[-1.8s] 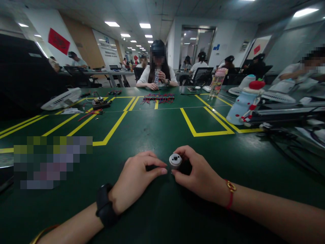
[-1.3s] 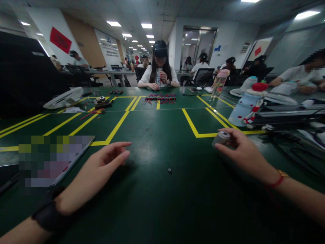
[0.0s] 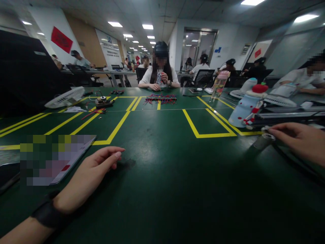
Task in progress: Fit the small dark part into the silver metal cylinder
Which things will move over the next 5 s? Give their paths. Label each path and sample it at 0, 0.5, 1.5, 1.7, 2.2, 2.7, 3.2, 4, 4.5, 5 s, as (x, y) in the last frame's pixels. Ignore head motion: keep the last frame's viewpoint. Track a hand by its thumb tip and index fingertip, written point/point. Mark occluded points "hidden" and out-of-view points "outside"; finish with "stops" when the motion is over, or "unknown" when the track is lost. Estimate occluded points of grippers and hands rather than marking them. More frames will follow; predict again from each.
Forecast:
silver metal cylinder: (264, 142) (264, 142) (248, 137) (196, 156) (173, 166) (177, 164) (212, 144) (254, 143) stops
small dark ring-shaped part: (267, 130) (267, 133) hidden hidden (173, 161) (169, 166) (169, 172) (168, 172) hidden hidden
left hand: (120, 154)/(123, 149) (120, 155)/(122, 151) (120, 155)/(122, 152) (121, 156)/(124, 152) (152, 160)/(156, 152) (167, 163)/(170, 164) (143, 156)/(145, 156) (122, 155)/(123, 155) (126, 156)/(127, 158) (125, 157)/(126, 158)
right hand: (268, 131)/(269, 131) (268, 134)/(270, 135) (243, 140)/(249, 132) (198, 160)/(197, 147) (172, 181)/(172, 160) (176, 173)/(176, 159) (210, 149)/(210, 136) (171, 175)/(169, 170) (261, 136)/(262, 135) (260, 137)/(262, 137)

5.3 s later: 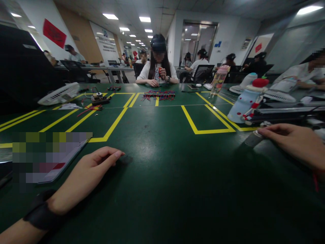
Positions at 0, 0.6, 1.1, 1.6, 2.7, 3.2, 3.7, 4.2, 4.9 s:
silver metal cylinder: (253, 139) (253, 139) (213, 142) (170, 162) (244, 137) (251, 138) stops
small dark ring-shaped part: hidden hidden hidden (170, 158) (168, 166) (168, 166) hidden hidden hidden
left hand: (122, 155)/(123, 155) (121, 155)/(123, 156) (124, 154)/(125, 155) (154, 158)/(157, 151) (122, 150)/(125, 150) (124, 151)/(126, 153) (127, 151)/(129, 155) (127, 151)/(129, 156) (127, 153)/(130, 157)
right hand: (261, 131)/(264, 132) (260, 132)/(263, 134) (217, 146)/(218, 135) (173, 176)/(172, 152) (240, 138)/(244, 131) (177, 174)/(173, 162) (252, 130)/(251, 129) (260, 131)/(260, 130) unknown

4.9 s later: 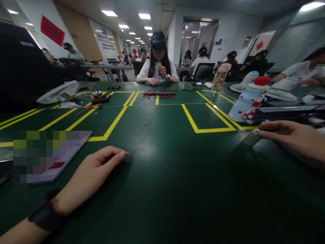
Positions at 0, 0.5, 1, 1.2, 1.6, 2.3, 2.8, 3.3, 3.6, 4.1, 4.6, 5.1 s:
silver metal cylinder: (252, 137) (234, 132) (173, 162) (174, 162) (179, 160) (208, 140) (257, 136) stops
small dark ring-shaped part: hidden hidden (173, 157) (174, 157) (171, 166) (171, 166) (171, 166) hidden hidden hidden hidden hidden
left hand: (127, 152)/(130, 156) (129, 153)/(129, 156) (140, 155)/(142, 152) (169, 157)/(174, 154) (169, 165)/(171, 164) (154, 158)/(157, 155) (122, 152)/(125, 154) (125, 152)/(127, 156) (126, 153)/(128, 157) (126, 154)/(127, 158) stops

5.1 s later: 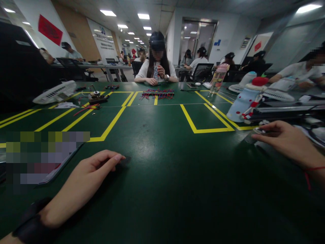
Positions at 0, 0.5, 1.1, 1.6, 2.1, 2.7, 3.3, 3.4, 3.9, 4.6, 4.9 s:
silver metal cylinder: (253, 136) (173, 160) (174, 159) (181, 156) (252, 136) stops
small dark ring-shaped part: hidden hidden (170, 148) (166, 166) (166, 166) hidden hidden hidden hidden hidden hidden
left hand: (122, 157)/(124, 159) (124, 157)/(125, 159) (170, 152)/(172, 152) (163, 163)/(163, 158) (115, 152)/(117, 153) (121, 154)/(121, 160) (118, 157)/(119, 159) stops
right hand: (251, 134)/(260, 130) (177, 169)/(172, 154) (176, 170)/(171, 148) (184, 164)/(182, 144) (244, 138)/(253, 122) (212, 141)/(209, 138) (257, 131)/(261, 130) (258, 130)/(262, 130) (257, 130)/(261, 130) (257, 132)/(259, 130) (249, 137)/(256, 131)

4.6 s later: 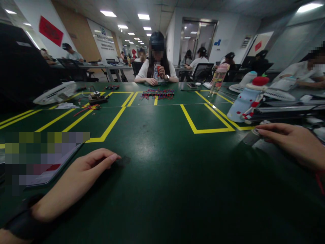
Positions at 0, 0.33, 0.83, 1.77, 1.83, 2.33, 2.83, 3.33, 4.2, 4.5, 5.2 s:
silver metal cylinder: (252, 137) (251, 137) (173, 162) (177, 160) (185, 156) (256, 139) (256, 140) (256, 140) (256, 140) (235, 145) (170, 162)
small dark ring-shaped part: hidden hidden (173, 158) (168, 167) (166, 167) (166, 167) hidden hidden hidden hidden (170, 158)
left hand: (116, 158)/(118, 160) (118, 156)/(119, 160) (123, 156)/(125, 159) (170, 167)/(171, 160) (162, 161)/(163, 153) (117, 152)/(122, 153) (122, 155)/(124, 157) (123, 153)/(124, 157) (122, 156)/(124, 158) (124, 155)/(126, 158) (138, 155)/(140, 153)
right hand: (258, 133)/(260, 130) (250, 137)/(257, 131) (176, 172)/(173, 156) (179, 169)/(176, 151) (188, 163)/(186, 145) (251, 141)/(262, 128) (175, 162)/(173, 161) (264, 130)/(264, 132) (262, 136)/(265, 133) unknown

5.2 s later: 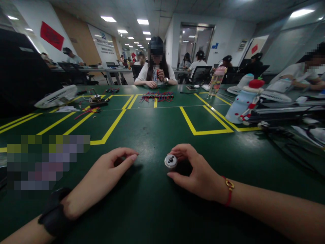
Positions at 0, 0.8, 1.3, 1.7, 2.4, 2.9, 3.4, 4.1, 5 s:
silver metal cylinder: (171, 163) (176, 162) (253, 140) (251, 141) (251, 141) (251, 141) (251, 141) (234, 139) (175, 161)
small dark ring-shaped part: (171, 159) (170, 168) (168, 168) (168, 168) hidden hidden hidden hidden (175, 154)
left hand: (139, 157)/(141, 155) (170, 169)/(171, 167) (116, 154)/(118, 154) (122, 156)/(123, 157) (120, 157)/(121, 158) (120, 159)/(120, 158) (121, 159)/(122, 159) (122, 158)/(122, 158) (176, 155)/(178, 157)
right hand: (173, 176)/(172, 154) (176, 170)/(174, 154) (247, 141)/(255, 132) (177, 175)/(174, 161) (257, 134)/(258, 133) (256, 134)/(259, 133) (258, 134)/(260, 133) (235, 141)/(239, 133) (175, 172)/(174, 154)

